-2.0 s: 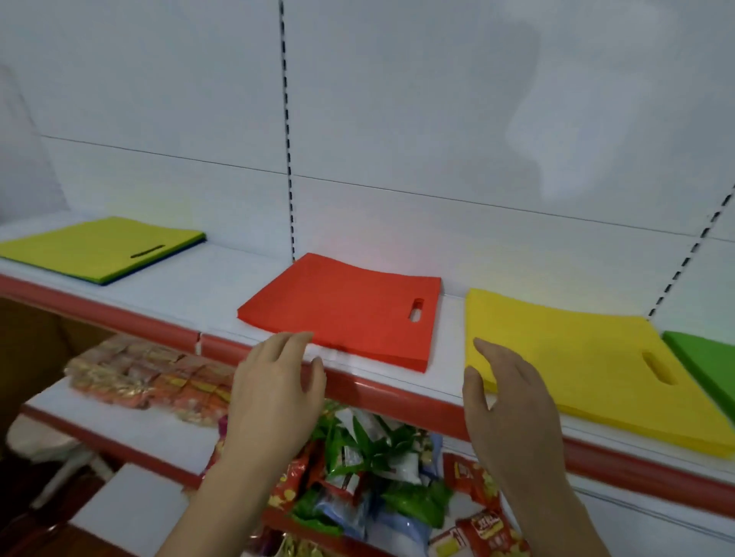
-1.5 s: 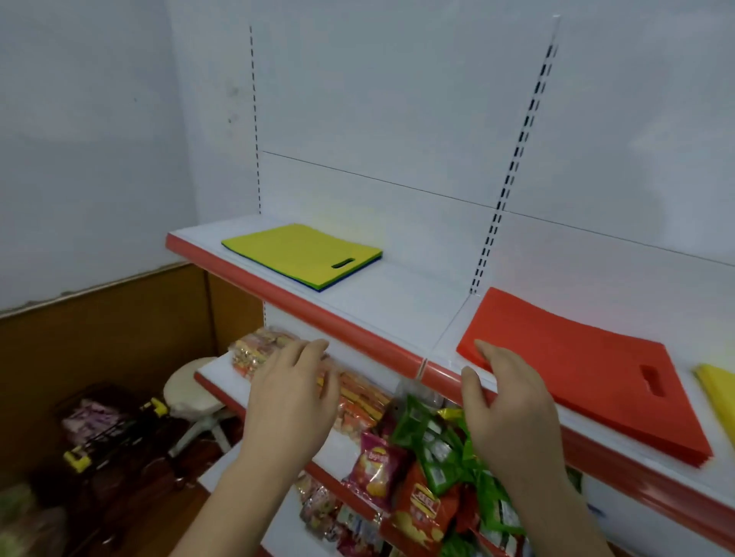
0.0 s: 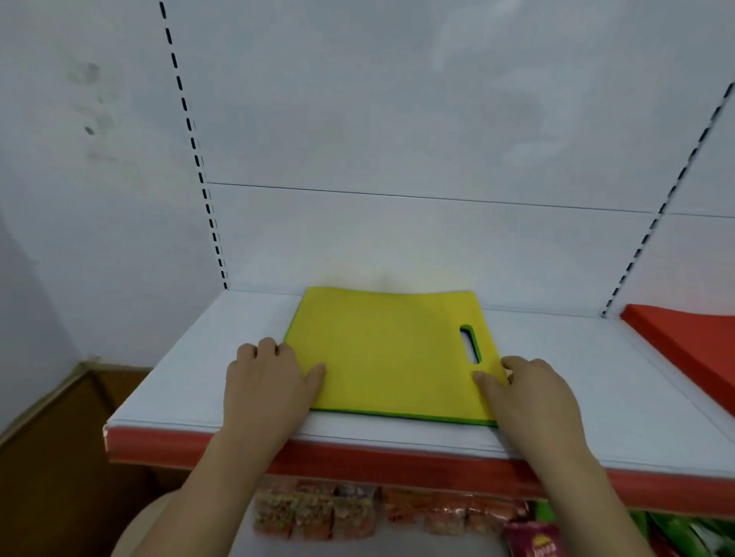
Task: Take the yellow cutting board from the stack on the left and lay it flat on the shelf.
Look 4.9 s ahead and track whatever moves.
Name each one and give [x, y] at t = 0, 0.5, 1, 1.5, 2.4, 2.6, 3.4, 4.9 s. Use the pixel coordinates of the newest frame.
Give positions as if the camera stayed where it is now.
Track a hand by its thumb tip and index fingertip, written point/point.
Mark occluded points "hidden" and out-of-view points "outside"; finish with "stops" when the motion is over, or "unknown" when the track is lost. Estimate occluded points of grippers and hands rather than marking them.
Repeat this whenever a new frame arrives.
yellow cutting board: [390, 353] [400, 344] [439, 322] [581, 334] outside outside outside outside
left hand: [318, 372]/[281, 373] [316, 362]/[312, 367] [323, 338]/[336, 310] [442, 362]/[442, 317] outside outside outside outside
right hand: [478, 369]/[500, 371] [508, 366]/[508, 374] [567, 386]/[552, 350] outside unknown

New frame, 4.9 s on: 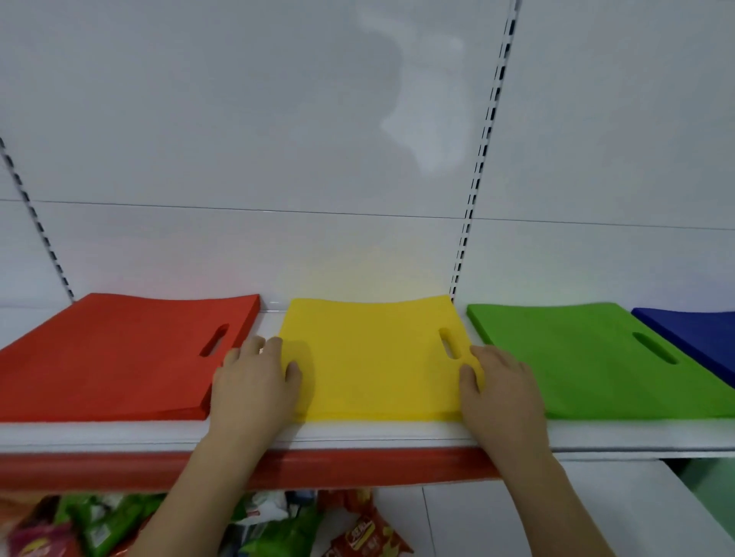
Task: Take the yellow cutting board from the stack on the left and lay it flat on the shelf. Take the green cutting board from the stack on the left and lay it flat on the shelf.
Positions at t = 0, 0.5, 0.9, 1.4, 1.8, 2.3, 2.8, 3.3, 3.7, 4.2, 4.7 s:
yellow cutting board: [377, 358] [383, 344] stops
left hand: [289, 367]/[275, 354] [155, 435]/[133, 395] outside outside outside outside outside outside outside outside outside
right hand: [467, 368]/[472, 356] [335, 397]/[339, 362] [34, 470]/[62, 412] outside outside outside outside outside outside outside outside

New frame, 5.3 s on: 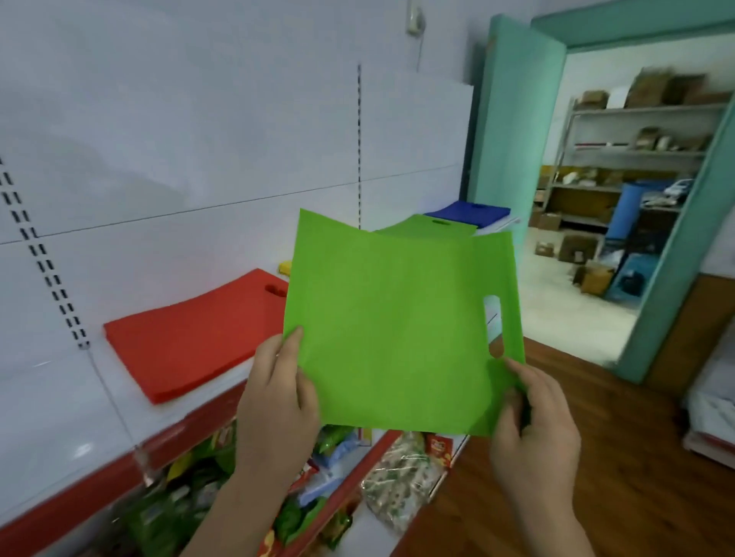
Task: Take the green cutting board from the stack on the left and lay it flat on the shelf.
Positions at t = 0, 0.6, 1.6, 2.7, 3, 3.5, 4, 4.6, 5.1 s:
green cutting board: [402, 330] [509, 257] [462, 216] [421, 240] [422, 239] [421, 233] stops
left hand: [295, 373]/[297, 331] [442, 276]/[443, 251] [441, 234]/[432, 217] [419, 245]/[412, 249] [419, 240]/[414, 247] [434, 237]/[423, 235] [442, 262]/[426, 254] [416, 352]/[388, 347] [208, 482]/[135, 498]
right hand: [515, 395]/[508, 362] [583, 303]/[584, 279] [516, 227]/[511, 216] [459, 226]/[455, 229] [459, 224]/[456, 231] [463, 220]/[456, 215] [459, 227]/[445, 221] [413, 296]/[390, 282] [233, 379]/[200, 362]

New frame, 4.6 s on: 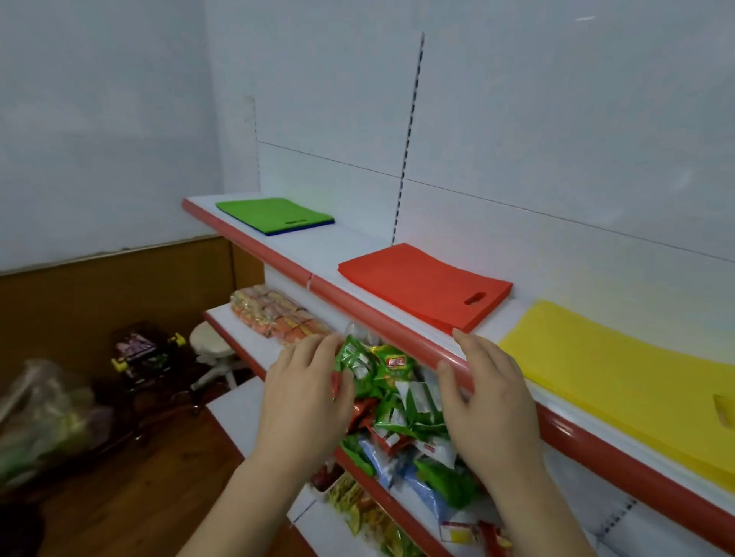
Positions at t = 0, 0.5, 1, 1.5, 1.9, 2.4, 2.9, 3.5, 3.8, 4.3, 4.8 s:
green cutting board: [273, 214] [273, 214] [273, 214] [273, 214] [273, 214] [269, 215] [270, 206] [264, 183] [272, 190] [276, 200] [279, 325]
left hand: [348, 368]/[338, 330] [256, 271]/[249, 250] [206, 230]/[205, 220] [225, 204]/[225, 199] [243, 209]/[239, 200] [244, 201]/[238, 199] [236, 201]/[237, 200] [233, 176]/[232, 167] [242, 189]/[251, 182] [248, 204]/[257, 179] [277, 292]/[292, 265]
right hand: [445, 366]/[455, 334] [316, 265]/[325, 249] [264, 230]/[276, 221] [273, 212]/[287, 209] [275, 207]/[290, 210] [279, 222]/[293, 227] [285, 214]/[282, 217] [263, 202]/[274, 193] [253, 209]/[269, 202] [237, 244]/[249, 226] [145, 438]/[157, 423]

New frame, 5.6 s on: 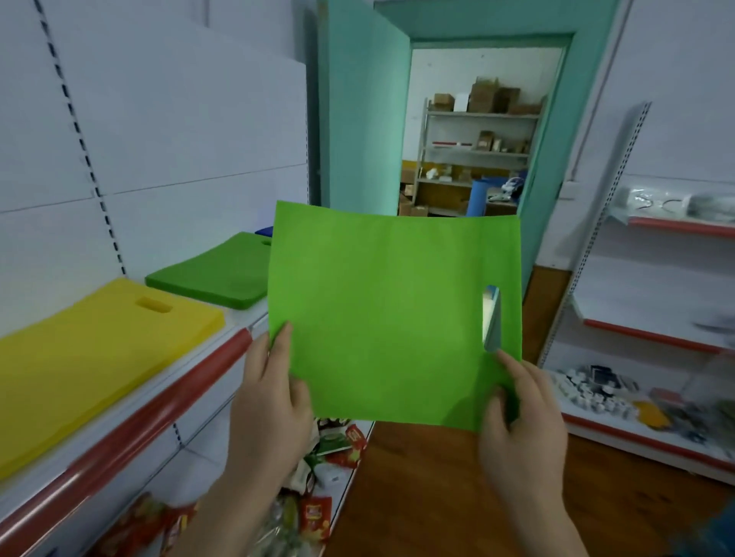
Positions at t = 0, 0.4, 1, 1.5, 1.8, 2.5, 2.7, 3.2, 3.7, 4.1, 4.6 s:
green cutting board: [394, 318] [371, 258] [276, 236] [255, 262] stops
left hand: [293, 376]/[290, 324] [318, 298]/[304, 269] [243, 268]/[217, 246] [233, 283]/[204, 283] [231, 289]/[214, 301] [246, 268]/[215, 266] [252, 279]/[221, 274] [191, 378]/[133, 378] unknown
right hand: [495, 392]/[498, 349] [441, 287]/[437, 265] [334, 240]/[329, 226] [301, 247]/[293, 239] [298, 249]/[294, 249] [302, 237]/[296, 228] [294, 241]/[284, 231] [232, 294]/[205, 283] outside unknown

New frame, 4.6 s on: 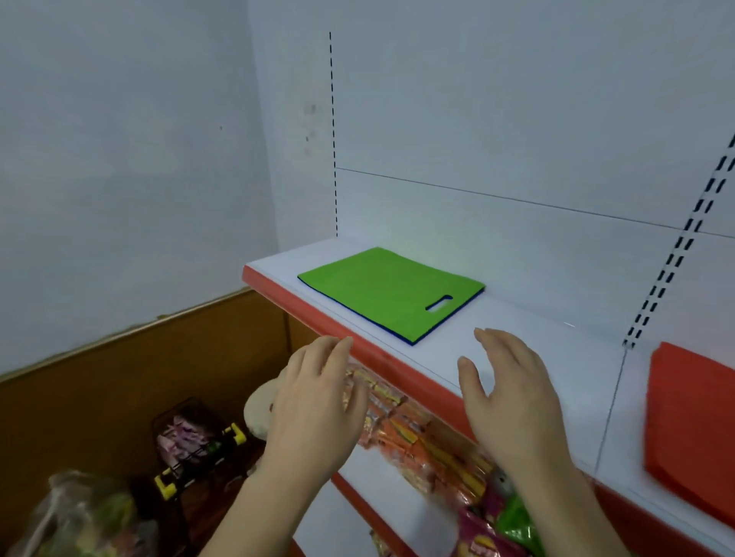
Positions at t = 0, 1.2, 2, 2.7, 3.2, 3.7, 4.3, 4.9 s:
green cutting board: [390, 291] [382, 289] [387, 268] [430, 263] [521, 338] hidden hidden hidden
left hand: [358, 378]/[345, 341] [344, 274]/[327, 267] [327, 252]/[339, 243] [360, 262]/[372, 234] [418, 298]/[439, 262] outside unknown
right hand: [468, 363]/[476, 337] [415, 307]/[442, 318] [434, 295]/[431, 303] [447, 327]/[472, 311] [538, 508]/[592, 479] unknown

